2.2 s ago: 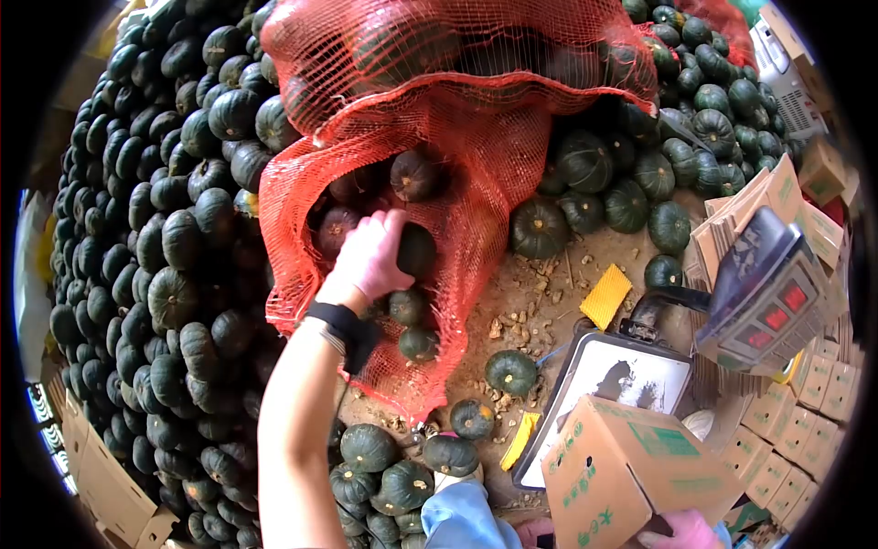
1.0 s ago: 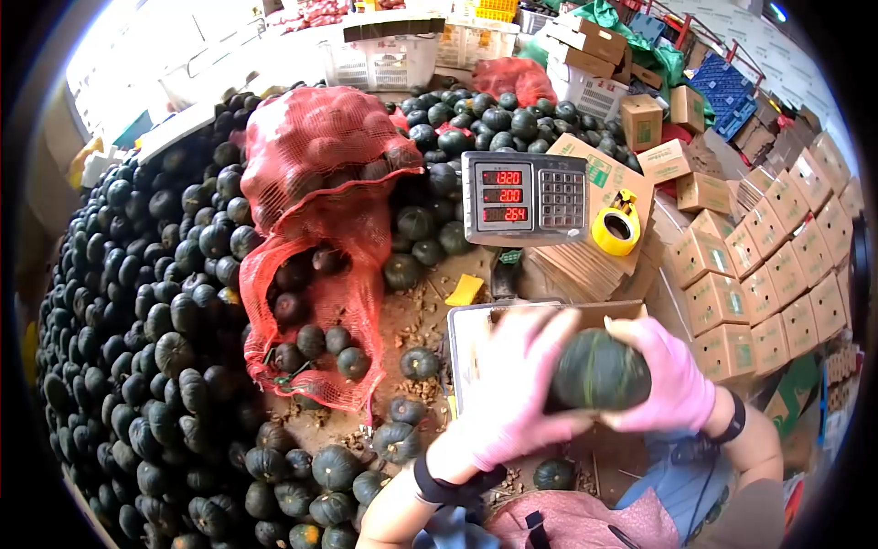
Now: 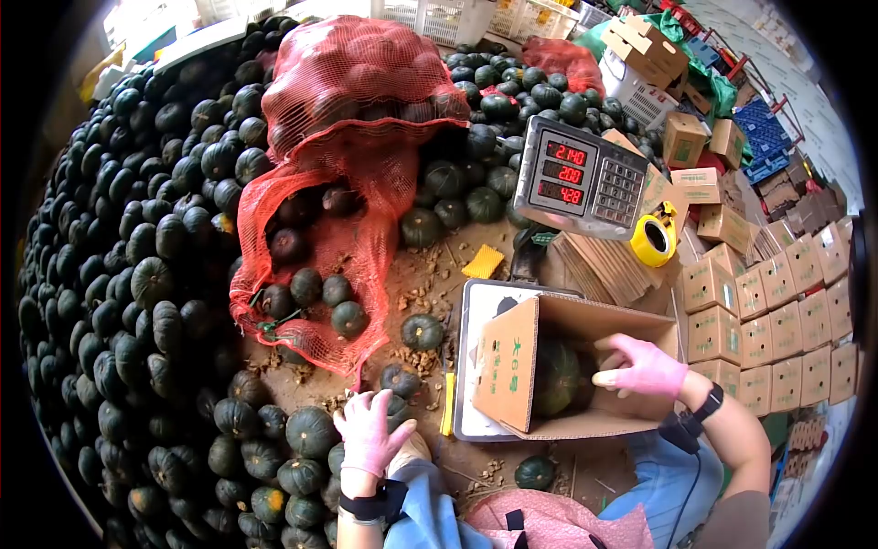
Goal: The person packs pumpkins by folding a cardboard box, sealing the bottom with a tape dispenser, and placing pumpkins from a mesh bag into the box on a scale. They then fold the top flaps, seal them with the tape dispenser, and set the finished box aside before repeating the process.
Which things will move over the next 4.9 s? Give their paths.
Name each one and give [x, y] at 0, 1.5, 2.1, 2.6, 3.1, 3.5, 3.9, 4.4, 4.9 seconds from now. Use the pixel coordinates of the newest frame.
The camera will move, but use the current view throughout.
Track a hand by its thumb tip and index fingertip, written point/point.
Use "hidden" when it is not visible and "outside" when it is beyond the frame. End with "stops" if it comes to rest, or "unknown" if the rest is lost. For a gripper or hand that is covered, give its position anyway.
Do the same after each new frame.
cardboard box with green print: [576, 368] [551, 369] [544, 377] [583, 371] [583, 371] [583, 371] [588, 371] [562, 367] [562, 367]
dark green pumpkin: [388, 412] [297, 439] [306, 424] [348, 447] [656, 365] [551, 383] stops
left hand: [413, 422]/[385, 389] [336, 457]/[300, 438] [325, 431]/[279, 412] [385, 451]/[358, 427] [398, 447]/[374, 411] [377, 473]/[353, 445] [383, 471]/[358, 442] [370, 486]/[345, 462] [280, 455]/[242, 450]
right hand: [596, 380]/[601, 347] [558, 355]/[541, 336] [552, 370]/[541, 338] [373, 498]/[365, 447] [643, 398]/[677, 331] [600, 392]/[610, 327] [647, 393]/[652, 350] [582, 378]/[532, 338] [583, 405]/[546, 362]

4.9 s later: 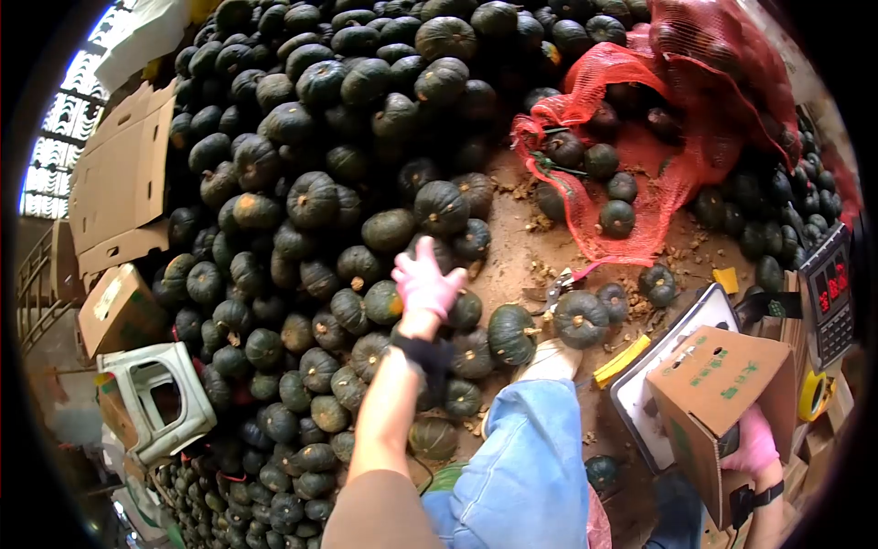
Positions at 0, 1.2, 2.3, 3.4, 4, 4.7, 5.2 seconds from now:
dark green pumpkin: [744, 417] [744, 417] [766, 521] hidden [412, 288] [412, 280] [422, 278]
green pumpkin with yellowish patch: [431, 257] [583, 260] [734, 403] [739, 387] [739, 387] [739, 387] [747, 426]
left hand: [460, 274]/[425, 239] [633, 269]/[638, 242] [750, 452]/[802, 418] [424, 264]/[393, 239] [432, 280]/[404, 252] [431, 280]/[406, 248] [440, 289]/[403, 251]

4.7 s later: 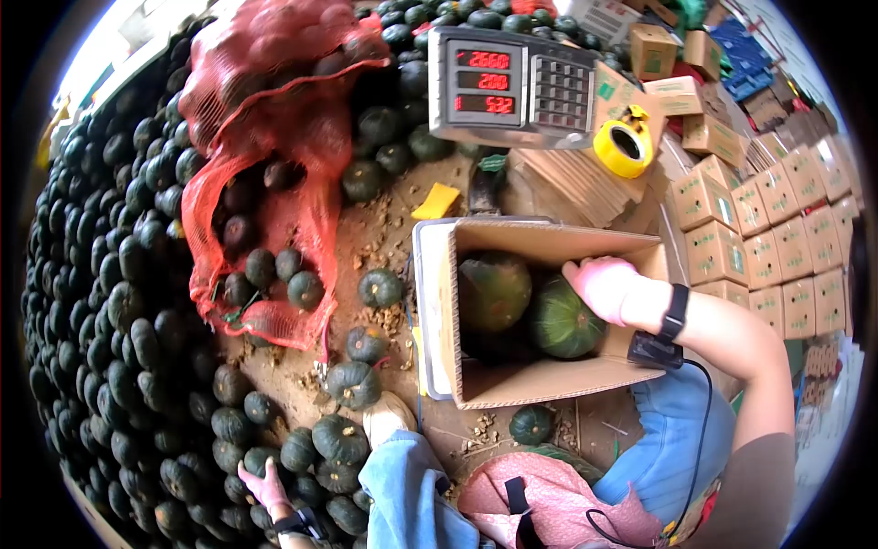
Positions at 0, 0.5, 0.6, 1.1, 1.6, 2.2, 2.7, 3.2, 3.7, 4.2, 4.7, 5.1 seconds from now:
cardboard box with green print: [556, 313] [556, 313] [556, 313] [556, 313] [556, 313] [556, 313] [556, 313] [556, 313] [556, 313] [534, 312] [549, 295] [580, 296]
green pumpkin with yellowish patch: [491, 291] [535, 311] [549, 317] [603, 341] [438, 425] [341, 425] stops
dark green ribbed pumpkin: [339, 439] [339, 439] [339, 439] [330, 429] [299, 460] [303, 471] [546, 310] [506, 324] [506, 324] [506, 324] hidden hidden
left hand: [269, 456]/[239, 454] [274, 459]/[236, 460] [276, 460]/[236, 458] [345, 433]/[302, 425] [303, 455]/[285, 427] [319, 467]/[303, 445] [300, 423]/[317, 412] [320, 489]/[322, 478] outside [490, 326]/[482, 309] [539, 362]/[508, 326] [559, 314]/[585, 218]
right hand: [597, 298]/[583, 275] [494, 326]/[446, 281] [503, 367]/[471, 308] [617, 394]/[612, 304] [410, 484]/[415, 378] [313, 488]/[276, 429] [532, 366]/[544, 263] [590, 286]/[589, 263] [843, 369]/[839, 351] [623, 354]/[602, 334] [654, 286]/[612, 282] [646, 144]/[657, 148]

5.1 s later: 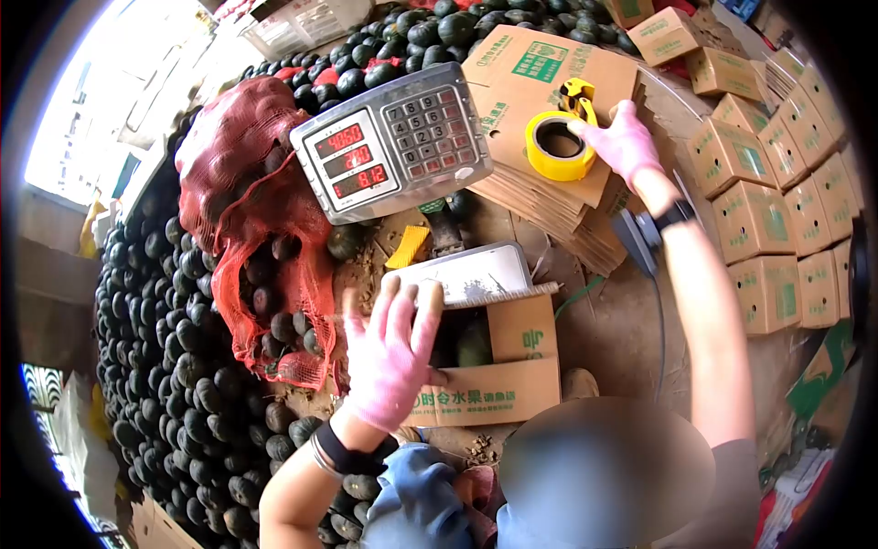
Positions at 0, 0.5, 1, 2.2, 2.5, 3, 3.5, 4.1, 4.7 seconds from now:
cardboard box with green print: [473, 360] [455, 362] [414, 369] [437, 403] [454, 406] [461, 376] [463, 358] [450, 350] [481, 325]
yellow tape dispenser: [562, 137] [610, 310] [494, 386] [444, 372] [442, 376] [474, 387] [572, 356] [548, 323] [546, 345]
left hand: [442, 381]/[435, 294] [446, 392]/[449, 344] [413, 370]/[436, 364] [131, 493]/[168, 464] [397, 452]/[318, 383] [467, 410]/[382, 347] [358, 375]/[382, 351] [390, 411]/[365, 383] [495, 430]/[436, 396]
right hand: [581, 131]/[607, 127] [605, 310]/[638, 268] [523, 379]/[472, 381] [487, 377]/[426, 378] [487, 385]/[438, 389] [538, 388]/[499, 387] [584, 349]/[581, 343] [567, 317]/[543, 273] [566, 345]/[544, 298]

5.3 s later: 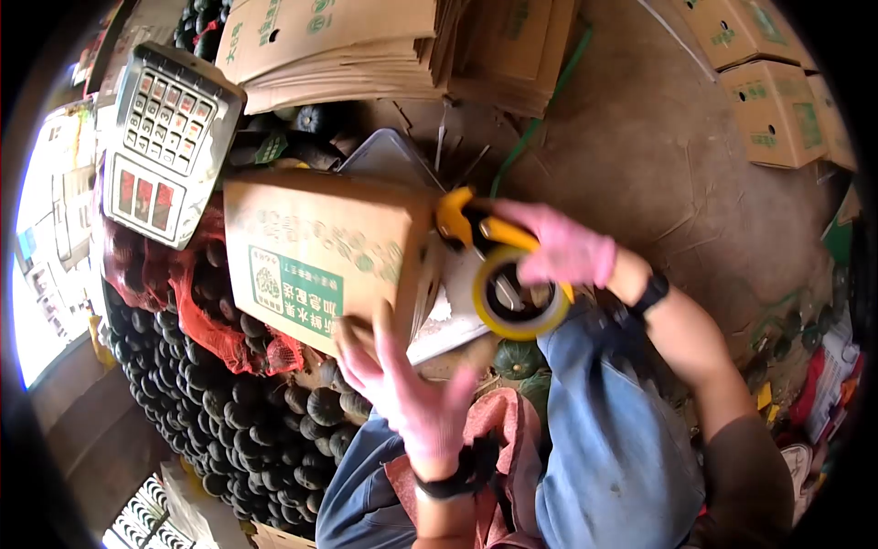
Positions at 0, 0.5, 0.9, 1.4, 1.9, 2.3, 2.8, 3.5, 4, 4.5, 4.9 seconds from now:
cardboard box with green print: [333, 261] [312, 211] [299, 224] [335, 346] [366, 310] [347, 336] [277, 314] [294, 244] [290, 284] [298, 345] [290, 315]
yellow tape dispenser: [508, 268] [512, 321] [484, 320] [320, 407] [459, 302] [435, 345] [470, 246] [440, 207] [479, 258] [524, 298] [443, 225]
left hand: [476, 341]/[376, 299] [386, 270]/[338, 223] [350, 132]/[281, 97] [421, 431]/[397, 422] [332, 402]/[339, 370] [323, 407]/[335, 376] [318, 410]/[259, 395] [393, 327]/[289, 317] [274, 382]/[201, 299] [411, 398]/[273, 398] [391, 349]/[242, 305]
right hand: [517, 267]/[463, 208] [501, 311]/[438, 275] [511, 303]/[469, 286] [344, 435]/[293, 441] [499, 307]/[413, 329] [472, 337]/[429, 345] [495, 245]/[418, 200] [472, 190]/[411, 160] [482, 251]/[414, 196] [534, 290]/[454, 238] [453, 220]/[399, 194]

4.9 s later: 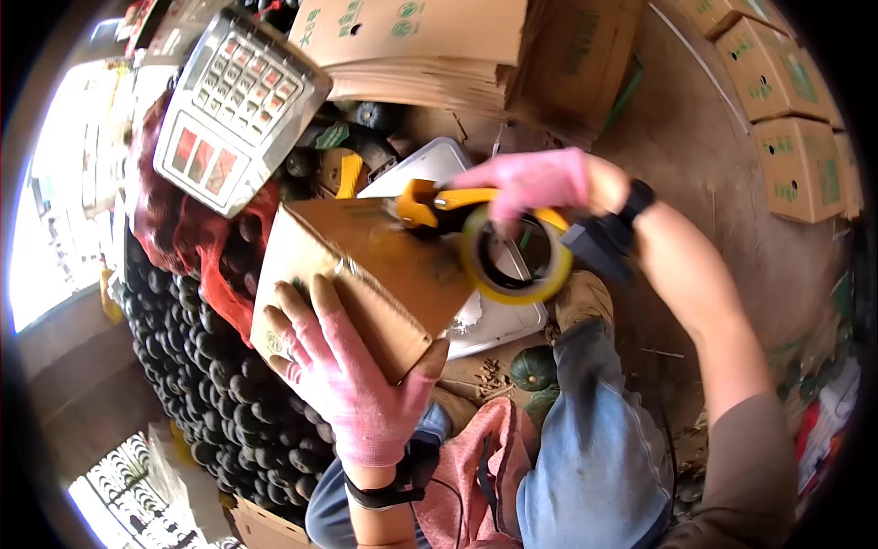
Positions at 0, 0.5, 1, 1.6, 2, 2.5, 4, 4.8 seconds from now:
cardboard box with green print: [359, 295] [358, 302] [370, 307] [532, 258] [739, 22] hidden hidden hidden
yellow tape dispenser: [494, 236] [503, 364] outside outside outside outside outside [400, 525]
flattened cardboard box: [412, 30] [412, 30] [412, 30] [412, 30] [412, 30] [412, 30] outside outside
left hand: [445, 339]/[312, 279] [436, 355]/[298, 300] [324, 312]/[293, 304] [647, 485]/[611, 455] unknown
right hand: [510, 233]/[459, 202] [521, 360]/[462, 351] outside [606, 267]/[559, 289] [819, 124]/[780, 62] unknown

